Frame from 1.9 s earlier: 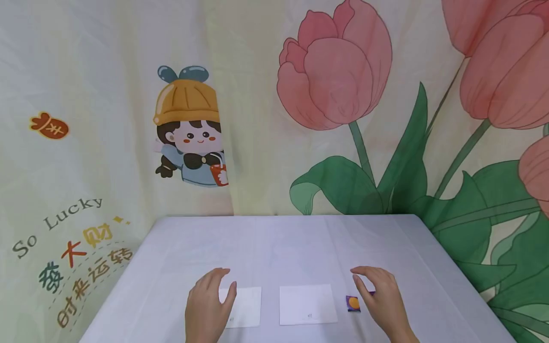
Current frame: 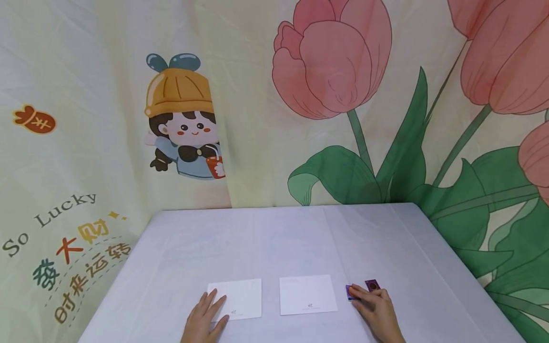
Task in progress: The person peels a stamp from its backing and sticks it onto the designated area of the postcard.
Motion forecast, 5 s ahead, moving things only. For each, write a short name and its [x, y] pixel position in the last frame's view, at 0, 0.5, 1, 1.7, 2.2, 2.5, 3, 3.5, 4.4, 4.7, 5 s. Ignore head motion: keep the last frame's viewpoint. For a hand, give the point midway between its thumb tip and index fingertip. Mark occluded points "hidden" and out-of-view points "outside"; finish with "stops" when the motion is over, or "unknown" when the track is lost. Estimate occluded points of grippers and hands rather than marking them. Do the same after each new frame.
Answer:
purple stamp with orange circle: [353, 292] [352, 291] [353, 291] [353, 291] [351, 296] [347, 299] [325, 310] [310, 312] [301, 315] [299, 314] [298, 309]
right hand: [336, 292] [337, 292] [339, 290] [340, 290] [337, 291] [331, 291] [311, 296] [294, 296] [285, 298] stops

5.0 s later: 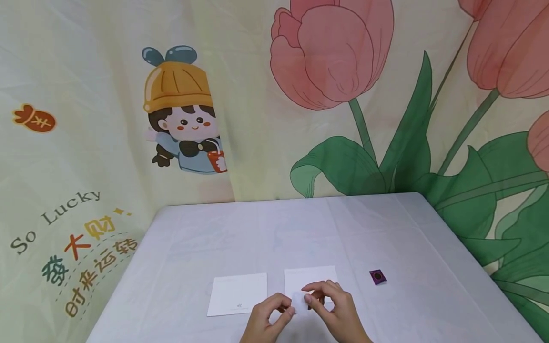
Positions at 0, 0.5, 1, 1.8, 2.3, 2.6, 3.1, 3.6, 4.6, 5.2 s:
right hand: [290, 289] [291, 292] [291, 288] [286, 294] [283, 298] [282, 299] [284, 297] [286, 296] [289, 292] [295, 288]

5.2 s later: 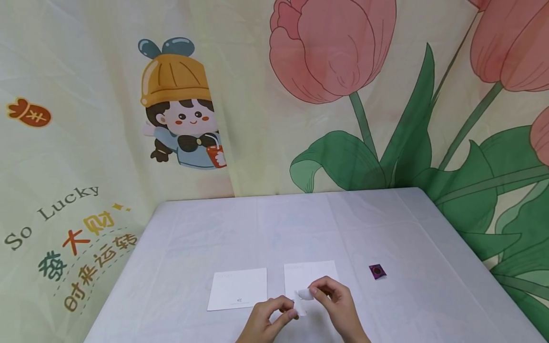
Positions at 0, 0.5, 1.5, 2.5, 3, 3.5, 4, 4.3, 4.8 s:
small white stamp backing paper: [305, 294] [312, 294] [367, 282] [381, 293] stops
right hand: [295, 283] [302, 283] [356, 275] [372, 290] [372, 290] [372, 290] [367, 283] [344, 276] [295, 285]

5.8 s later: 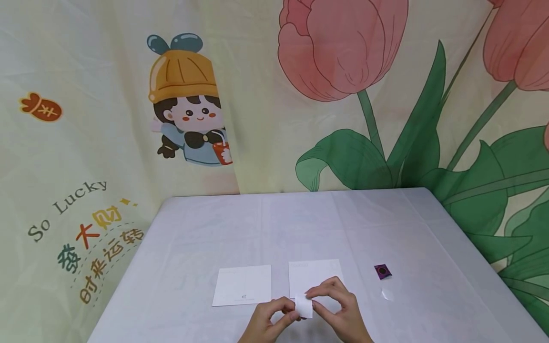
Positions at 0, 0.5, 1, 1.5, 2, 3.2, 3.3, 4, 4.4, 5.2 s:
purple stamp with orange circle: [304, 306] [302, 306] [299, 304] [297, 307] [295, 307] [264, 266] [264, 265] [263, 273] stops
left hand: [285, 309] [283, 306] [274, 293] [276, 292] [273, 292] [246, 257] [245, 256] [246, 262] stops
right hand: [295, 294] [293, 296] [290, 300] [288, 304] [286, 304] [256, 270] [255, 269] [255, 276] stops

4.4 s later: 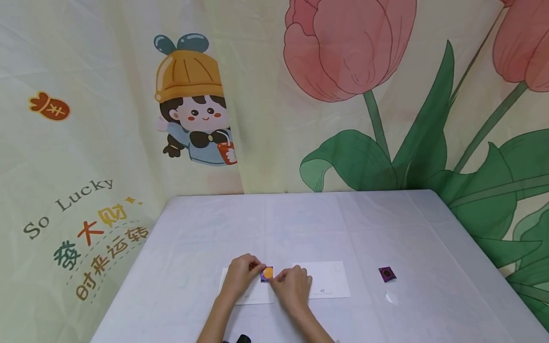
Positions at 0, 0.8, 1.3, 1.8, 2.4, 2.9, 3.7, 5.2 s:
left hand: [250, 264] [250, 264] [250, 265] [249, 265] [249, 265] [249, 265] [245, 266] [223, 279]
right hand: [260, 278] [259, 278] [259, 278] [259, 279] [260, 279] [260, 279] [259, 279] [241, 277]

